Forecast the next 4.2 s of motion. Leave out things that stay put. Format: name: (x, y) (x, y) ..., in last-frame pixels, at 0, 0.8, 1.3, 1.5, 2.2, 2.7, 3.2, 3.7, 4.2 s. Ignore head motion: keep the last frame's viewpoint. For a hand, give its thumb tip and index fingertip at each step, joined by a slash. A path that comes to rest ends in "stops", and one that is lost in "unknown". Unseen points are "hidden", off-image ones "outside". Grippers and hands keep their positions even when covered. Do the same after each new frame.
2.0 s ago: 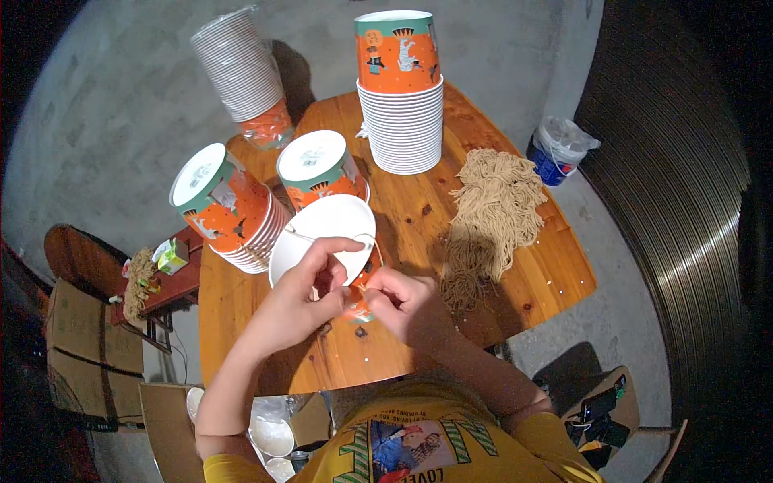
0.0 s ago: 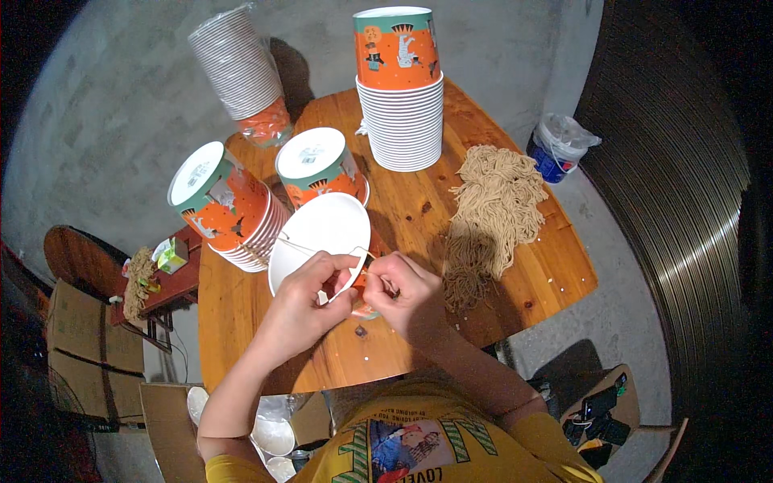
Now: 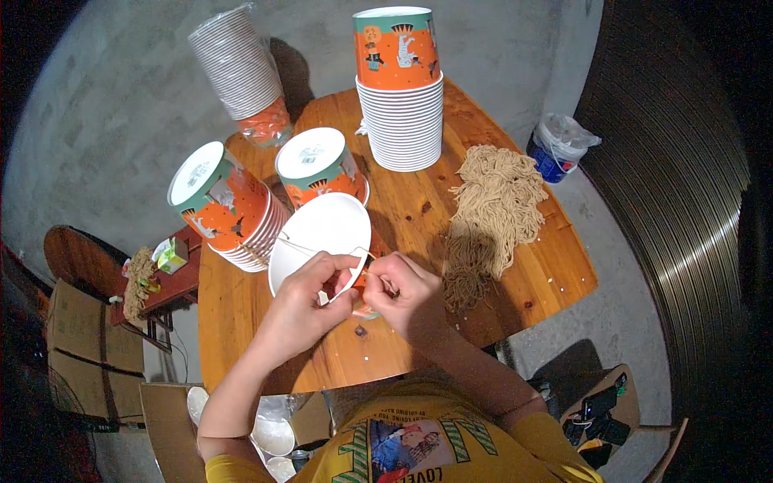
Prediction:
orange Halloween paper bucket with white interior: (324, 249) (331, 255) (351, 257) (353, 258) (356, 260) (361, 258) stops
piece of tan twine: (361, 249) (378, 252) (385, 248) (393, 252) (371, 240) (396, 235) (384, 243) (373, 242) (371, 240)
left hand: (351, 295)/(353, 265) (379, 272)/(371, 275) (377, 260)/(371, 263) (387, 271)/(390, 259) (407, 273)/(411, 270) (413, 280)/(418, 282) (410, 276)/(416, 281) (404, 277)/(410, 268) (402, 277)/(404, 266)
right hand: (377, 277)/(379, 275) (390, 282)/(394, 278) (406, 276)/(409, 271) (394, 276)/(401, 269) (409, 276)/(399, 270) (423, 251)/(422, 244) (417, 292)/(426, 283) (413, 293)/(409, 289) (414, 299)/(405, 291)

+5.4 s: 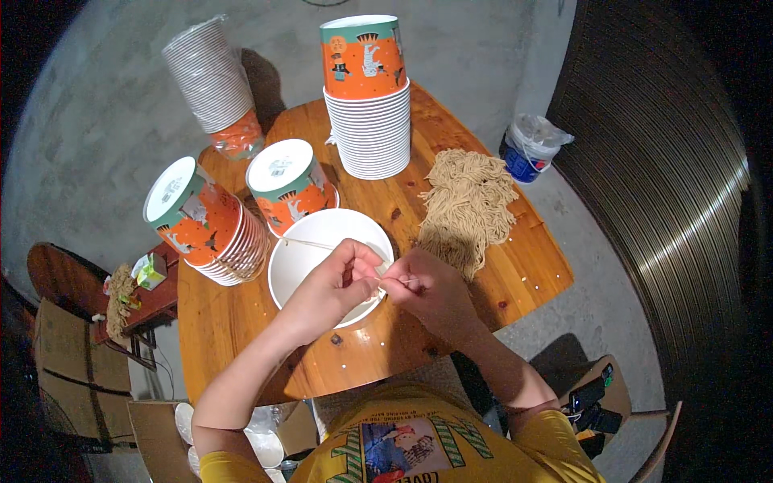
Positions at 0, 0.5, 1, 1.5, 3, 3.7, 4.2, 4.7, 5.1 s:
piece of tan twine: (331, 248) (334, 247) (342, 252) (342, 250) (367, 259) (372, 258) (372, 255) (376, 255) (374, 263)
left hand: (376, 286)/(378, 265) (373, 281)/(376, 273) (375, 289)/(371, 286) (371, 285)/(364, 282) (377, 283)/(369, 257) (378, 282)/(366, 255) (378, 286)/(369, 252) (377, 280)/(371, 255) (374, 278)/(367, 265)

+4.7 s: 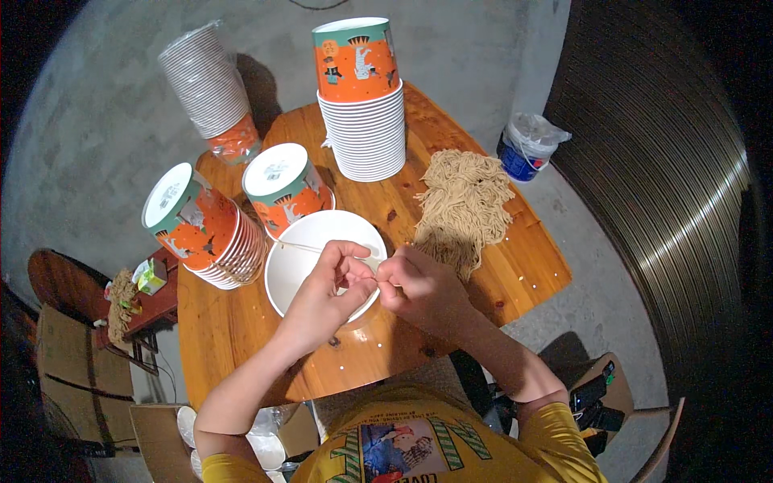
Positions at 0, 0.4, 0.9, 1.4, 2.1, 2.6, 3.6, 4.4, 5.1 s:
piece of tan twine: (371, 257) (369, 265) (375, 271) (376, 271) (376, 274) (377, 275) (328, 265) (351, 256) (358, 250)
left hand: (371, 282)/(366, 257) (369, 279)/(362, 267) (373, 287)/(370, 267) (370, 285)/(364, 259) (373, 287)/(372, 266) (374, 286)/(372, 282) (377, 300)/(371, 297) (383, 298)/(387, 287) (378, 283)/(378, 290)
right hand: (389, 281)/(390, 275) (386, 282)/(388, 277) (386, 281)/(385, 265) (390, 278)/(390, 273) (386, 272)/(391, 286) (388, 279)/(394, 278) (378, 295)/(374, 281) (374, 285)/(370, 273) (390, 285)/(390, 274)

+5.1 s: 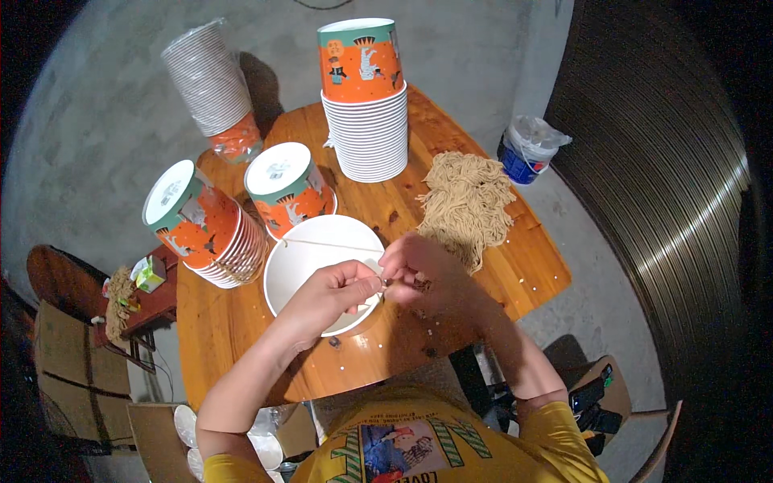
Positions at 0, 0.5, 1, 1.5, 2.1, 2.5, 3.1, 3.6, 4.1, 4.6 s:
piece of tan twine: (360, 250) (359, 254) (347, 254) (339, 253) (335, 252) (327, 250) (370, 263) (372, 265) (372, 267) (377, 273)
left hand: (380, 283)/(380, 290) (381, 280)/(381, 290) (376, 276)/(379, 279) (376, 290)/(379, 282) (378, 290)/(380, 269) (369, 298)/(374, 280) (370, 294)/(363, 290) (373, 292)/(365, 285) (373, 292)/(365, 285) (380, 294)/(369, 272)
right hand: (392, 285)/(392, 275) (389, 300)/(397, 294) (382, 304)/(382, 302) (384, 303)/(382, 297) (384, 287)/(393, 280) (388, 287)/(398, 285) (385, 295)/(394, 291) (385, 297)/(393, 292) (387, 291)/(393, 288) (390, 282)/(393, 278)

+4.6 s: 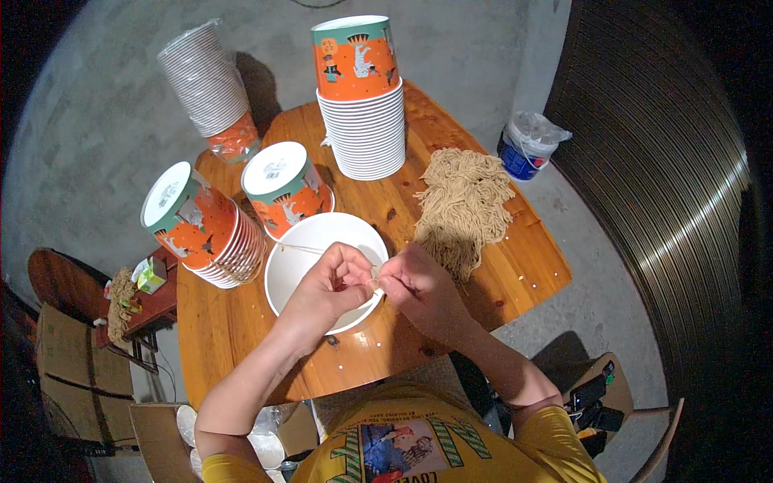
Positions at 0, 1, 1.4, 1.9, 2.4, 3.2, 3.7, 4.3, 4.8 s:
left hand: (376, 292)/(365, 271) (373, 290)/(370, 272) (375, 292)/(372, 273) (366, 290)/(366, 278) (369, 290)/(365, 286) (370, 288)/(363, 285) (373, 291)/(368, 288) (365, 288)/(357, 286) (364, 294)/(354, 285)
right hand: (387, 280)/(389, 277) (386, 289)/(383, 277) (388, 293)/(384, 283) (390, 290)/(390, 284) (391, 293)/(393, 287) (391, 301)/(396, 288) (385, 302)/(394, 288) (390, 302)/(398, 289) (391, 312)/(393, 301)

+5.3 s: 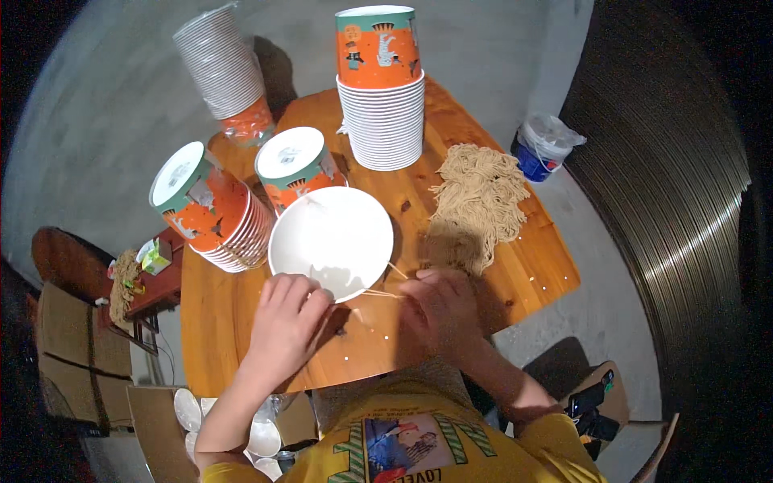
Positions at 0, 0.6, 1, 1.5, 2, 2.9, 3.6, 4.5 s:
orange Halloween paper bucket with white interior: (331, 246) (339, 241) (341, 242) (342, 244) (343, 244) (364, 244) (366, 245) (373, 248)
piece of tan twine: (394, 268) (377, 273) (377, 280) (373, 284) (375, 284) (390, 272) (387, 281) (384, 286)
left hand: (328, 316)/(326, 301) (354, 323)/(360, 323) (354, 324)/(356, 322) (351, 320)/(360, 319) (353, 320)/(360, 322) (339, 306)/(350, 307) (347, 313)/(354, 316) (338, 300)/(346, 303)
right hand: (404, 305)/(407, 294) (376, 332)/(379, 324) (376, 339)/(375, 331) (376, 341)/(375, 334) (377, 340)/(377, 334) (367, 334)/(369, 325) (367, 348)/(365, 339) (369, 355)/(362, 345)

